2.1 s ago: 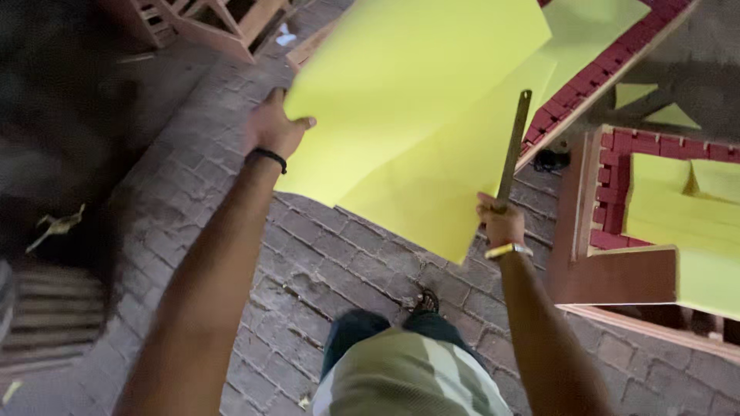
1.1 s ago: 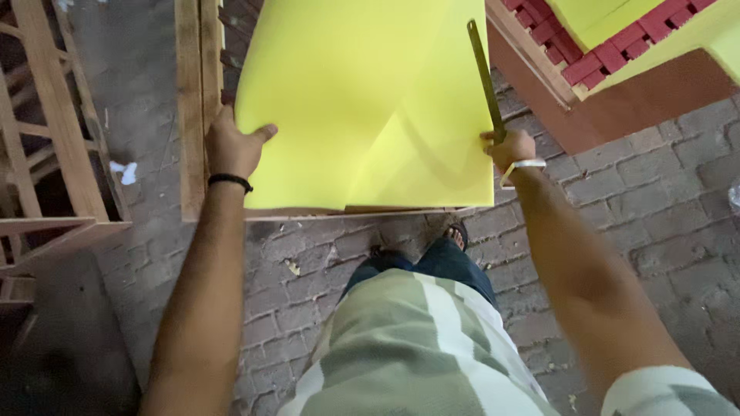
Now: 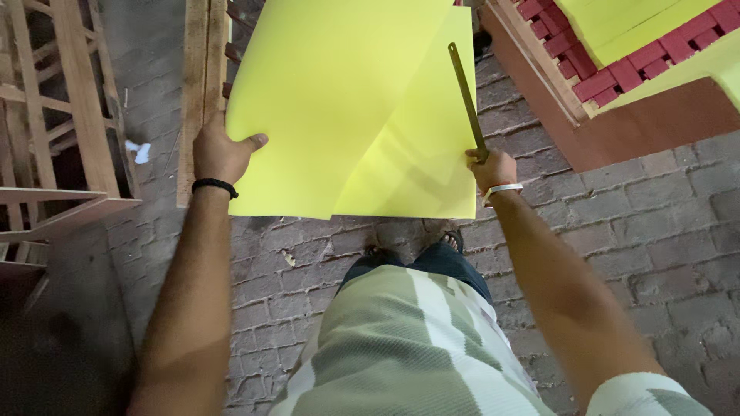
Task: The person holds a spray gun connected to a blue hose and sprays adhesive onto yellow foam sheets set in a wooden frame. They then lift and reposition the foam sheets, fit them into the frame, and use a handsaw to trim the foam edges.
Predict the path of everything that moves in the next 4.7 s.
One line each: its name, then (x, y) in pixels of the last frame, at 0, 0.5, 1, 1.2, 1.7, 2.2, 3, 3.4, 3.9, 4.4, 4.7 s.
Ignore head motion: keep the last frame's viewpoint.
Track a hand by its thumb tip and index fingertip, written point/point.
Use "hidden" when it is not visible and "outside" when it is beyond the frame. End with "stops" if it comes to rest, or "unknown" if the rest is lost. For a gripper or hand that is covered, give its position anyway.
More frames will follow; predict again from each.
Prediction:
large yellow foam sheet: (358, 104) (362, 107) (360, 109) (360, 110) (353, 116) (351, 142) (327, 139) (306, 124) (300, 123) (282, 124) (297, 119)
long metal saw blade: (468, 104) (478, 99) (478, 104) (476, 104) (441, 115) (436, 149) (266, 102) (330, 109) (307, 135) (257, 145) (269, 150)
left hand: (266, 137)/(243, 122) (267, 137)/(246, 122) (271, 135)/(251, 115) (271, 136)/(251, 117) (268, 133)/(246, 110) (271, 154)/(263, 139) (264, 189)/(235, 134) (163, 163)/(165, 141) (175, 165)/(163, 145) (194, 173)/(179, 157) (201, 178)/(189, 166)
right hand: (466, 160)/(466, 147) (467, 154)/(468, 147) (465, 161)/(469, 148) (465, 160)/(469, 146) (427, 167)/(427, 158) (396, 177)/(401, 170) (249, 149)/(258, 140) (334, 155)/(333, 152) (308, 172)/(307, 168) (261, 181)/(262, 178) (270, 185)/(271, 182)

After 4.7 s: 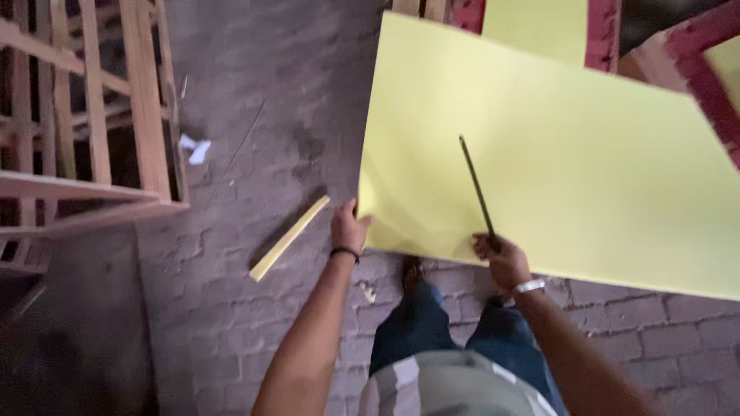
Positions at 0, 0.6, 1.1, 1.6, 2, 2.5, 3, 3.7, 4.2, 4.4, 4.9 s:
large yellow foam sheet: (543, 168) (568, 167) (579, 189) (572, 167) (544, 169) (539, 159) (534, 162) (546, 171) (545, 167) (550, 172) (543, 161)
long metal saw blade: (478, 193) (497, 197) (511, 148) (479, 149) (473, 184) (470, 193) (468, 194) (487, 201) (489, 199) (504, 202) (536, 190)
left hand: (375, 213)/(361, 196) (407, 157)/(393, 131) (467, 223)/(470, 179) (488, 233)/(453, 198) (483, 222)/(442, 193) (481, 226)/(443, 198) (479, 227)/(439, 202) (474, 233)/(437, 215) (471, 232)/(431, 208) (472, 233)/(430, 205) (463, 231)/(425, 207)
right hand: (476, 234)/(468, 229) (484, 235)/(474, 233) (517, 211)/(513, 203) (510, 206)/(506, 196) (534, 200)/(517, 190) (525, 198)/(508, 193) (532, 199)/(515, 196) (542, 209)/(525, 203) (555, 205)/(537, 201) (570, 206)/(551, 200) (586, 207)/(572, 188)

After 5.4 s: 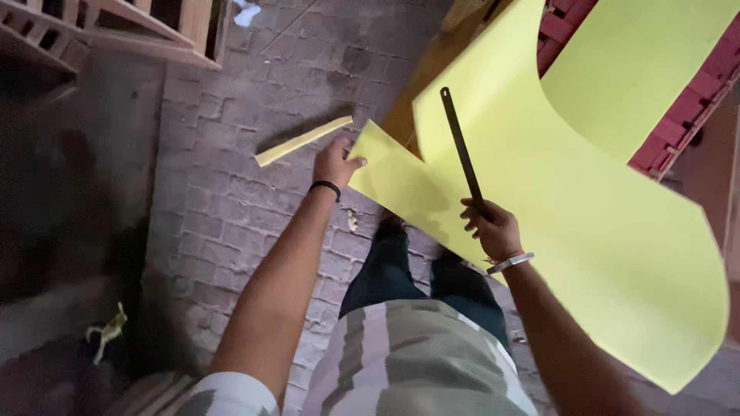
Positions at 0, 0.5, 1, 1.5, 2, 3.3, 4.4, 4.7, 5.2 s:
large yellow foam sheet: (538, 196) (507, 201) (524, 211) (562, 261) (529, 228) (518, 230) (478, 231) (473, 227) (447, 253)
long metal saw blade: (464, 154) (442, 152) (519, 184) (654, 305) (739, 277) (619, 223) (559, 240) (547, 240) (558, 224)
left hand: (368, 158)/(355, 143) (378, 163)/(368, 145) (407, 160)/(394, 122) (468, 202)/(489, 188) (550, 252)/(548, 212) (630, 333)/(611, 306) (597, 305)/(580, 287) (598, 313)/(586, 295) (489, 232)/(482, 219)
right hand: (469, 209)/(462, 199) (430, 202)/(429, 193) (481, 231)/(481, 222) (579, 325)/(585, 316) (704, 307)/(695, 304) (596, 252)/(592, 246) (567, 274)/(568, 271) (566, 273)/(564, 273) (579, 257)/(571, 249)

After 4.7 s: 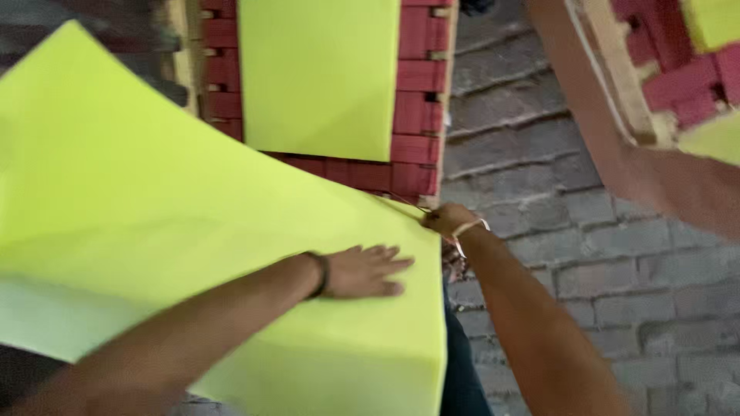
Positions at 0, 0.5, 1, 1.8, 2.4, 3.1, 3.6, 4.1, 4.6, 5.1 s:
large yellow foam sheet: (208, 254) (230, 275) (263, 275) (249, 280) (211, 272) (144, 285) (145, 297) outside (101, 343) (130, 339)
long metal saw blade: (382, 194) (375, 173) (344, 210) (323, 201) (296, 169) (224, 161) (241, 187) (224, 215) (201, 231) (214, 263)
left hand: (401, 290)/(409, 259) (295, 226)/(301, 208) (313, 218)/(317, 206) (256, 211)/(255, 196) (215, 226)/(215, 212) (150, 243)/(153, 245) (185, 258)/(195, 255) (111, 172)/(109, 154) (170, 179)/(183, 161) (185, 240)/(200, 231)
right hand: (417, 224)/(427, 221) (408, 203)/(407, 194) (357, 226)/(363, 219) (347, 220)/(349, 208) (323, 201)/(327, 196) (223, 208)/(234, 197) (240, 237)/(253, 223) (210, 257)/(228, 241) (173, 276)/(203, 258) (176, 296)/(209, 288)

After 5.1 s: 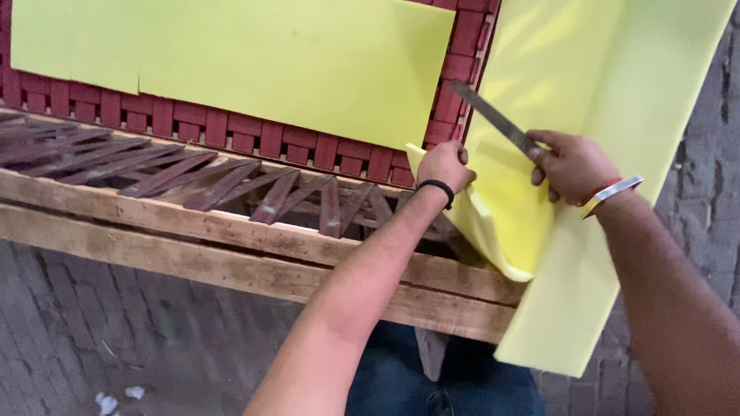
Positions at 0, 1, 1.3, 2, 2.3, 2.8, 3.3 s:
large yellow foam sheet: (572, 133) (582, 146) (580, 147) (550, 150) (568, 153) (579, 166) (579, 166)
long metal saw blade: (499, 121) (505, 125) (461, 178) (465, 207) (473, 218) (566, 310) (521, 139)
small yellow foam piece: hidden hidden hidden hidden hidden (452, 233) (370, 117)
left hand: (471, 175)/(464, 162) (468, 162)/(474, 144) (423, 209)/(423, 190) (427, 213)/(429, 196) (424, 210)/(430, 195) (417, 206)/(421, 189) (329, 126)/(322, 111)
right hand: (529, 154)/(525, 139) (530, 158)/(528, 141) (487, 202)/(481, 200) (487, 224)/(480, 222) (500, 237)/(497, 239) (647, 381)/(614, 335) (543, 221)/(540, 210)

